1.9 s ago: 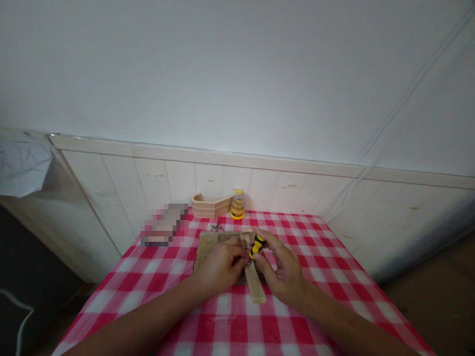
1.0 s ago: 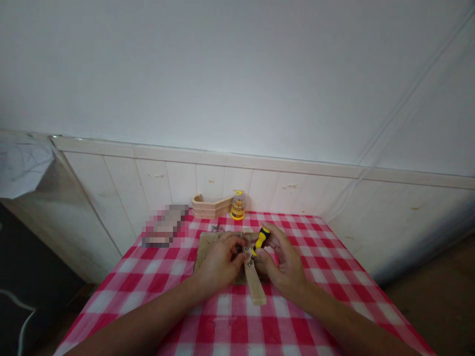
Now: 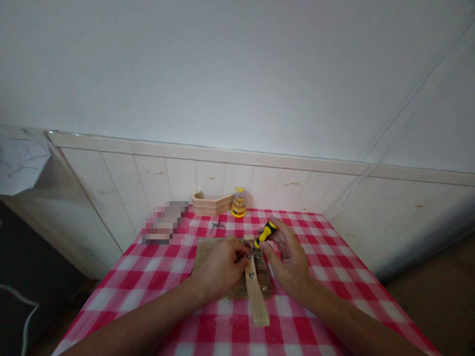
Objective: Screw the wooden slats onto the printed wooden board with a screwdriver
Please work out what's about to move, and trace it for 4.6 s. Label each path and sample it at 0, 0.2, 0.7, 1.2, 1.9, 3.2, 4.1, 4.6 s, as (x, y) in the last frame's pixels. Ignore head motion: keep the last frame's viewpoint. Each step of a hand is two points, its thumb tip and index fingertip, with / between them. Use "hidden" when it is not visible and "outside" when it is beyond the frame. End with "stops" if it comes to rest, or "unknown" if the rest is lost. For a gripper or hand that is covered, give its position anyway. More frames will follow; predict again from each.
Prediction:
yellow and black screwdriver: (264, 234) (263, 235) (258, 237) stops
right hand: (264, 242)/(270, 218) (263, 243)/(267, 219) (260, 244)/(259, 220) (260, 244)/(260, 220) (258, 245)/(259, 223) stops

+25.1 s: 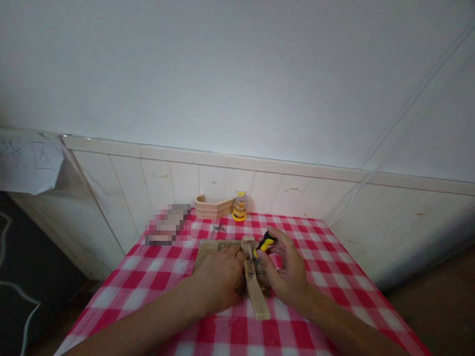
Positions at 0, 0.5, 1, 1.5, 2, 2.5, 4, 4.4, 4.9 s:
curved wooden slat: (252, 280) (252, 270) stops
left hand: (239, 293)/(246, 267) (237, 266)/(241, 266) (242, 257)/(247, 261) (241, 257)/(249, 257) (240, 257)/(251, 258) (241, 257)/(251, 260) stops
right hand: (263, 249)/(267, 228) (262, 252)/(266, 229) (260, 254)/(263, 234) (261, 252)/(264, 230) (262, 256)/(259, 237) (259, 253)/(257, 235) (262, 261)/(264, 241) (261, 257)/(261, 241) (262, 251)/(268, 230)

